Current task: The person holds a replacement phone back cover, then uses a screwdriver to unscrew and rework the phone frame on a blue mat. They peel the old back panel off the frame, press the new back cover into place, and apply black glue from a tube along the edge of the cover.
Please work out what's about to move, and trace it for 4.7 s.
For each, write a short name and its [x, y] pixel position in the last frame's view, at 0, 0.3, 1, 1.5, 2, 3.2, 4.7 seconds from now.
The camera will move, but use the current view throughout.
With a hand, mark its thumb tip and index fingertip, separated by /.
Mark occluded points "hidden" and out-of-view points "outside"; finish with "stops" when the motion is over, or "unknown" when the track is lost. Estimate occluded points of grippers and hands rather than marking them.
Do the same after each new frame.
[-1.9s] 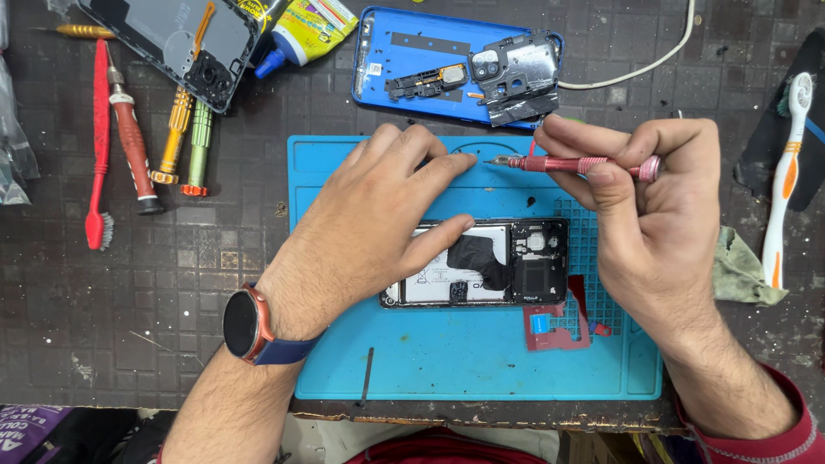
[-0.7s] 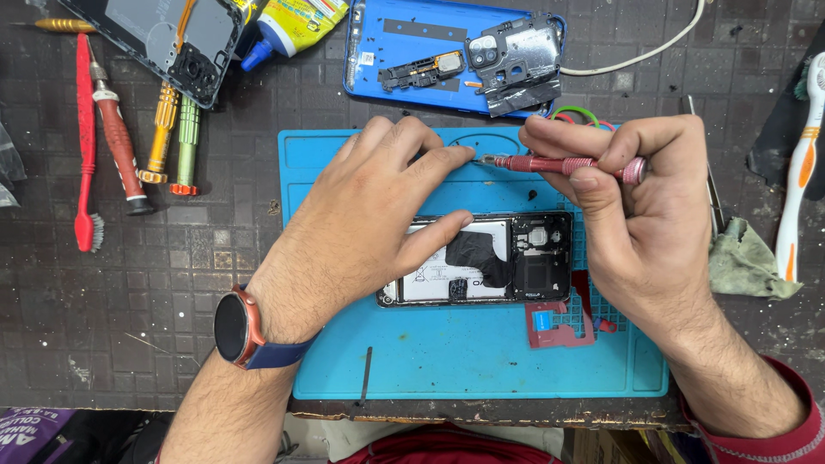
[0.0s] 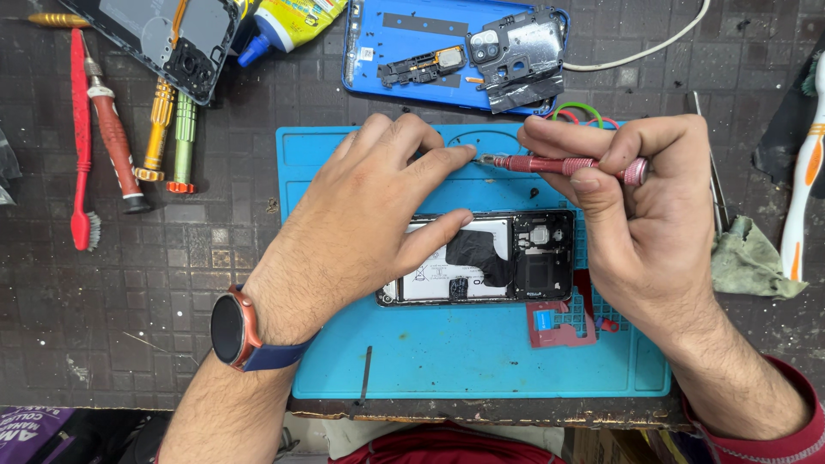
pink metal precision screwdriver: [562, 165] [564, 165] [616, 151] [629, 166] [595, 197] [593, 192] [591, 201]
black opened phone frame with battery: [476, 258] [476, 258] [476, 258] [479, 249] [464, 244] stops
left hand: [460, 224]/[462, 152] [461, 224]/[466, 154] [474, 249]/[462, 146] [468, 304]/[481, 205] [457, 299]/[455, 204] stops
right hand: [584, 163]/[612, 154] [584, 165]/[612, 153] [666, 127]/[677, 139] [621, 175]/[655, 71] [583, 223]/[565, 123] [583, 220]/[569, 125] [581, 231]/[575, 141]

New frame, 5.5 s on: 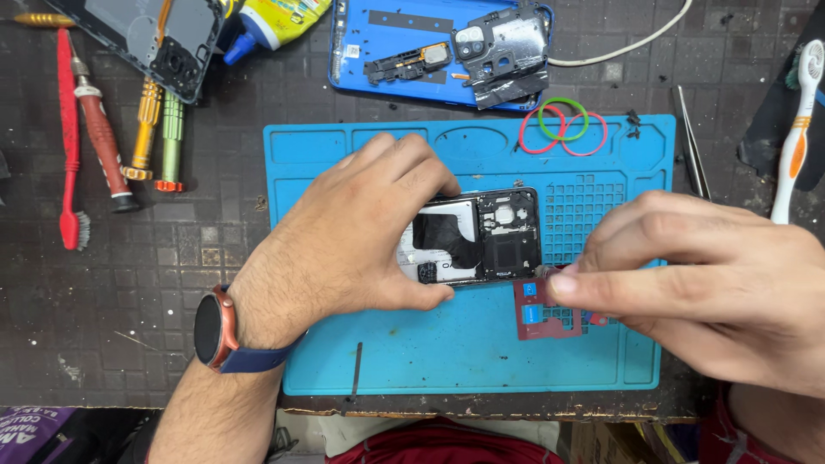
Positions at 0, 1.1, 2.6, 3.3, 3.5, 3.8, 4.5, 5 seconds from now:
pink metal precision screwdriver: [552, 273] [588, 300] stops
right hand: [611, 314]/[566, 284] [578, 302]/[626, 319] [576, 308]/[634, 311] [578, 316]/[637, 314] [578, 304]/[645, 308] [580, 312]/[637, 310] [581, 311]/[642, 313] [579, 307]/[630, 303]

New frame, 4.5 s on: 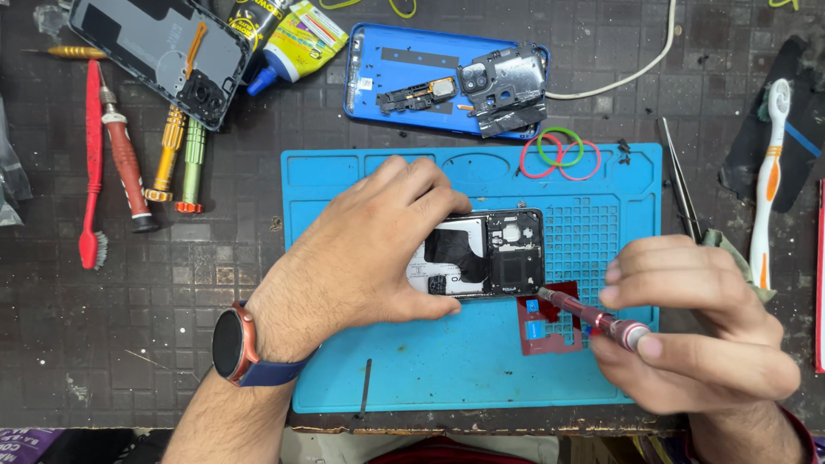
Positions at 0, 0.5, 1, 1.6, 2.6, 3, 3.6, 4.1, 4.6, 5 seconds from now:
right hand: [587, 327]/[645, 329] [584, 324]/[634, 319] [584, 327]/[639, 319] [586, 326]/[642, 327] [585, 336]/[641, 338] [583, 324]/[637, 334] [583, 342]/[634, 335] [579, 337]/[625, 332] [569, 337]/[613, 334] [571, 344]/[621, 340]

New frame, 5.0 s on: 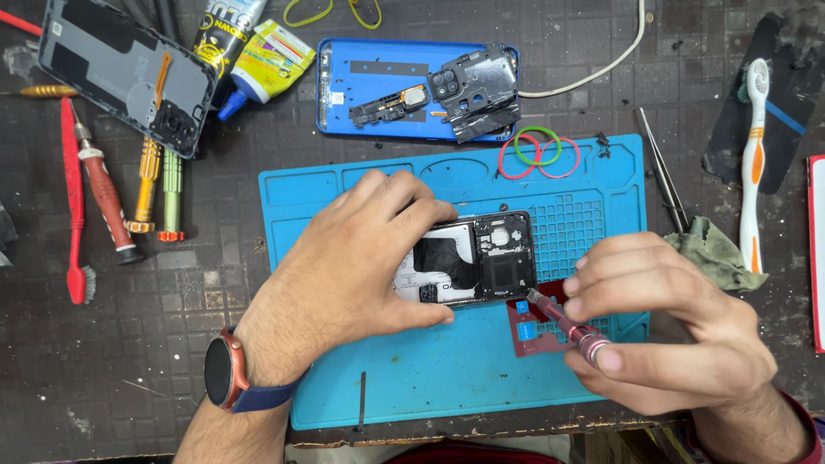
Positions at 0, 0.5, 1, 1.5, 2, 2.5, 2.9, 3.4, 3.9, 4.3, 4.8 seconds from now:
pink metal precision screwdriver: [567, 324] [563, 323] [570, 327] [570, 328] [571, 332] [575, 323] [574, 326] [567, 327] [556, 330] [571, 318] [577, 300]
left hand: [440, 320]/[445, 219] [440, 320]/[444, 221] [441, 323]/[445, 221] [441, 322]/[446, 222] [447, 320]/[446, 222] [437, 226]/[424, 169] [439, 228]/[434, 177] [436, 184]/[426, 174] [436, 184]/[421, 178] [399, 186]/[394, 190] [492, 259]/[473, 237]
right hand: [561, 345]/[607, 341] [562, 336]/[599, 345] [552, 352]/[599, 352] [563, 351]/[600, 355] [553, 360]/[605, 361] [554, 340]/[609, 346] [550, 349]/[614, 352] [545, 353]/[605, 359] [537, 350]/[586, 361] [549, 331]/[601, 339] [561, 311]/[613, 297]

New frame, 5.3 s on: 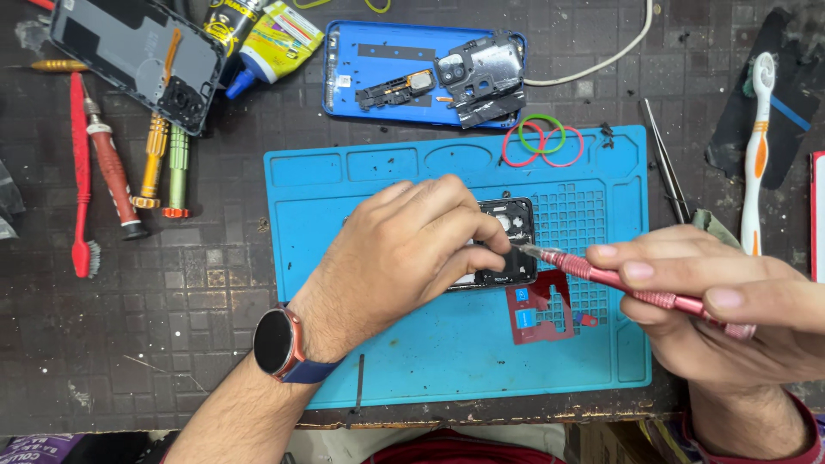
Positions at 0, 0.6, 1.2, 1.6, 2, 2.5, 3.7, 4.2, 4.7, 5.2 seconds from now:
pink metal precision screwdriver: [629, 285] [614, 311] [608, 316] [604, 318] [599, 315] [626, 205] [616, 210] [607, 237] [603, 236] [605, 201]
left hand: [498, 267]/[486, 243] [502, 288]/[488, 259] [499, 288]/[483, 260] [501, 292]/[485, 261] [503, 300]/[488, 260] [505, 312]/[491, 243] [500, 310]/[487, 244] [497, 308]/[487, 244] [495, 303]/[489, 241] [493, 291]/[487, 243]
right hand: [615, 285]/[665, 290] [599, 309]/[617, 293] [603, 325]/[622, 303] [602, 332]/[606, 303] [592, 316]/[604, 296] [633, 205]/[677, 155] [617, 211]/[663, 162] [595, 246]/[655, 194] [603, 239]/[655, 187] [621, 191]/[641, 149]

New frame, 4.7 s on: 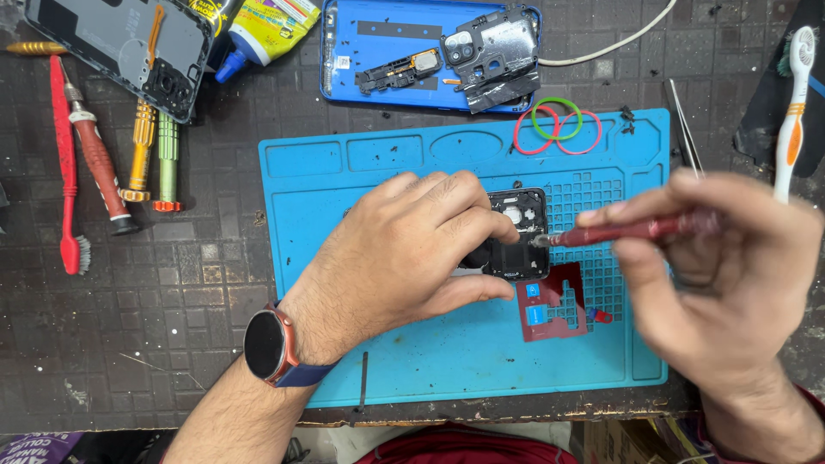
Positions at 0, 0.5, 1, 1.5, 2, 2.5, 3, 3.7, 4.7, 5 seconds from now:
pink metal precision screwdriver: [625, 231] [624, 191] [618, 192] [617, 192] [624, 191] [638, 198] [635, 203] [638, 208] [635, 211] [635, 214]
left hand: [506, 301]/[500, 236] [503, 289]/[498, 237] [501, 286]/[497, 240] [499, 285]/[495, 240] [497, 285]/[495, 239] [500, 297]/[524, 238] [501, 302]/[522, 240] [502, 297]/[515, 245] [518, 266]/[507, 247] [517, 266]/[506, 245]
right hand: [624, 234]/[686, 177] [642, 180]/[665, 135] [635, 180]/[656, 137] [632, 181]/[654, 139] [638, 183]/[676, 135] [639, 194]/[689, 153] [635, 202]/[689, 160] [633, 209]/[690, 173] [635, 211]/[691, 169] [631, 216]/[693, 174]

